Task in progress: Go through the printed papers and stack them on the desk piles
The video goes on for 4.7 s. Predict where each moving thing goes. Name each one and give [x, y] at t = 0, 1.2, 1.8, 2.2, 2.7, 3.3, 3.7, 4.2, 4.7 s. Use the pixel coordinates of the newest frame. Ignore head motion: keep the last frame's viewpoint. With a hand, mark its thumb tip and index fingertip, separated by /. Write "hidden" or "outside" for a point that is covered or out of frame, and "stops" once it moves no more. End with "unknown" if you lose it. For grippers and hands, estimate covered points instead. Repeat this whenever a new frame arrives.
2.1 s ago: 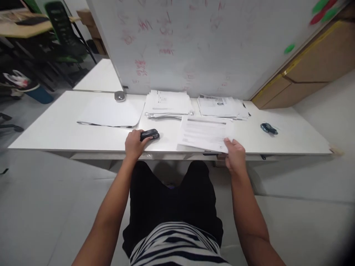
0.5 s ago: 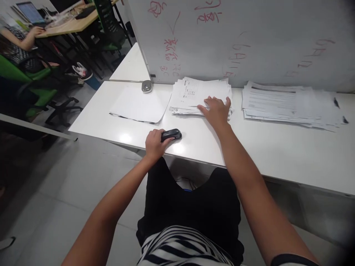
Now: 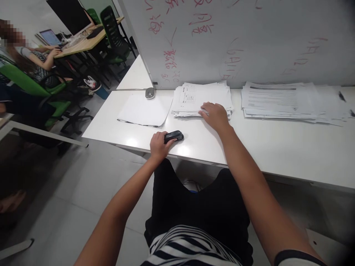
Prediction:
black stapler: [173, 137] [167, 133] [163, 134] [163, 134] [163, 134] [163, 134] [163, 134] [163, 134] [171, 135]
printed sheets with small table: [201, 97] [181, 99] [205, 169] [218, 173] [241, 167] [273, 180] [243, 156] [213, 138] [228, 166]
printed sheets with lines of text: hidden hidden [201, 103] [191, 158] [201, 162] [210, 94] [214, 97] stops
left hand: [173, 139]/[167, 135] [172, 138]/[163, 130] [195, 176]/[198, 173] [192, 176]/[197, 173] [191, 160]/[190, 155] [209, 108]/[199, 103] [208, 165]/[210, 151] [195, 145]/[198, 144] [174, 138]/[170, 134]
right hand: [200, 112]/[199, 109] [201, 111]/[197, 112] [226, 187]/[236, 177] [229, 186]/[231, 177] [254, 187]/[256, 183] [292, 205]/[295, 195] [264, 171]/[273, 159] [224, 151]/[227, 146] [243, 181]/[244, 174]

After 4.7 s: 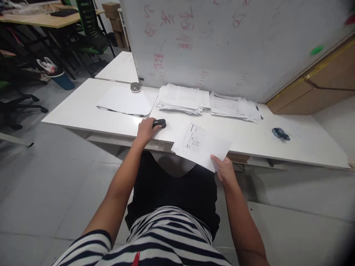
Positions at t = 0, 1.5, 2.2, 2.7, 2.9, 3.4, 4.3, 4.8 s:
black stapler: [157, 123] [166, 131] [162, 130] [165, 130] [165, 129] [166, 130] [166, 131] [165, 133]
printed sheets with small table: [202, 146] [187, 141] [184, 139] [184, 137] [186, 140] [225, 163] [234, 102] [229, 104]
left hand: [160, 125]/[157, 123] [174, 111]/[174, 114] [176, 117]/[173, 120] [165, 126]/[162, 127] [164, 125]/[161, 127] [164, 124]/[162, 127] [163, 126]/[161, 129] [162, 127]/[161, 131]
right hand: [212, 154]/[212, 152] [199, 145]/[199, 141] [199, 140]/[197, 138] [199, 140]/[197, 138] [204, 145]/[204, 147] [243, 170]/[243, 168] [253, 102]/[253, 106] [231, 98]/[240, 88]

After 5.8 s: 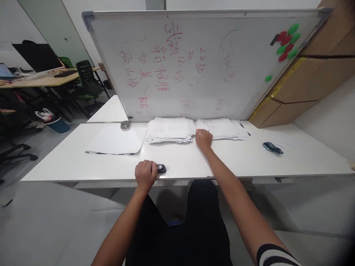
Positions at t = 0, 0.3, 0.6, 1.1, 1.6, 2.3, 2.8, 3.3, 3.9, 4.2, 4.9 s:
black stapler: [158, 168] [158, 169] [158, 169] [158, 169] [159, 170] [149, 169] [151, 170] [151, 170] [151, 170] [151, 170] [154, 168]
printed sheets with lines of text: [177, 127] [175, 128] [173, 126] [168, 128] [167, 129] [179, 169] [189, 189] [208, 192] [196, 161] [195, 166] [189, 180]
left hand: [154, 164]/[154, 167] [154, 164]/[154, 167] [155, 164]/[154, 168] [155, 164]/[154, 168] [155, 164]/[155, 168] [149, 175]/[150, 170] [176, 193]/[175, 187] [184, 199]/[191, 195] [180, 169]/[180, 167] [177, 170]/[179, 170] [157, 171]/[156, 163]
right hand: [198, 132]/[196, 131] [188, 130]/[198, 126] [188, 128]/[192, 120] [177, 139]/[175, 134] [180, 136]/[179, 138] [197, 188]/[193, 185] [207, 213]/[203, 209] [229, 185]/[241, 156] [207, 168]/[208, 163] [209, 167]/[210, 162] [207, 185]/[206, 180]

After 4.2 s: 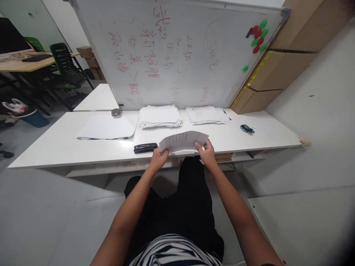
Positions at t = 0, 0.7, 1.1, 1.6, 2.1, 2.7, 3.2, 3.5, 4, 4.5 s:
printed sheets with lines of text: [184, 141] [179, 154] [169, 156] [170, 152] [170, 152] [195, 147] [199, 139] [204, 115] [203, 113] [203, 113]
left hand: [168, 146]/[170, 147] [151, 149]/[149, 143] [151, 147]/[149, 143] [158, 136]/[155, 133] [139, 136]/[142, 135] [143, 144]/[143, 137] [147, 148]/[146, 139] [148, 147]/[146, 142] stops
right hand: [195, 142]/[196, 139] [194, 156]/[193, 153] [183, 155]/[182, 153] [183, 153]/[182, 151] [184, 152]/[183, 150] [210, 148]/[213, 147] [212, 140]/[214, 141] [218, 112]/[220, 113] [175, 121]/[175, 116] [172, 122]/[170, 123]

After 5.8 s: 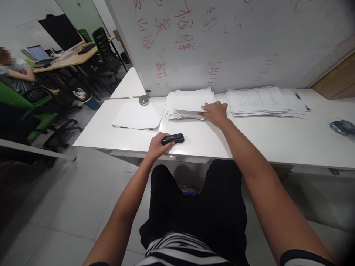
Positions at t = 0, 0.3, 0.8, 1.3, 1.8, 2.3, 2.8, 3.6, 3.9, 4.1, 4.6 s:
black stapler: [172, 139] [171, 139] [163, 144] [162, 151] [162, 151] [162, 151] [162, 151] [170, 140] [172, 141] [172, 143] [172, 144]
plain white sheets: [191, 106] [193, 101] [197, 122] [198, 168] [200, 171] [205, 148] [193, 144] [217, 155] [210, 165] [205, 163] [192, 160]
left hand: [173, 142]/[171, 137] [173, 142]/[171, 137] [166, 140]/[162, 133] [184, 167]/[180, 158] [183, 167]/[184, 160] [177, 145]/[177, 142] [174, 143]/[170, 140] [177, 141]/[172, 132] [176, 142]/[172, 137] [176, 145]/[173, 139] [176, 147]/[174, 140]
right hand: [199, 111]/[202, 108] [203, 108]/[203, 108] [224, 143]/[218, 135] [220, 182]/[207, 170] [223, 184]/[232, 159] [255, 171]/[246, 138] [211, 154]/[215, 145] [241, 168]/[239, 162] [232, 174]/[230, 168] [227, 170]/[225, 164] [211, 164]/[209, 157]

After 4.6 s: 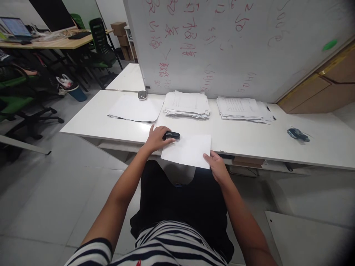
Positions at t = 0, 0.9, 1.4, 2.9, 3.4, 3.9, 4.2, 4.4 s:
plain white sheets: [187, 150] [186, 150] [211, 138] [239, 104] stops
left hand: [173, 138]/[171, 133] [172, 114]/[174, 117] [169, 130]/[168, 129] [171, 134]/[167, 131] stops
right hand: [204, 153]/[201, 149] [199, 159]/[198, 156] [231, 138]/[229, 135] [198, 110]/[198, 105] [195, 111]/[191, 111] [197, 110]/[196, 111] stops

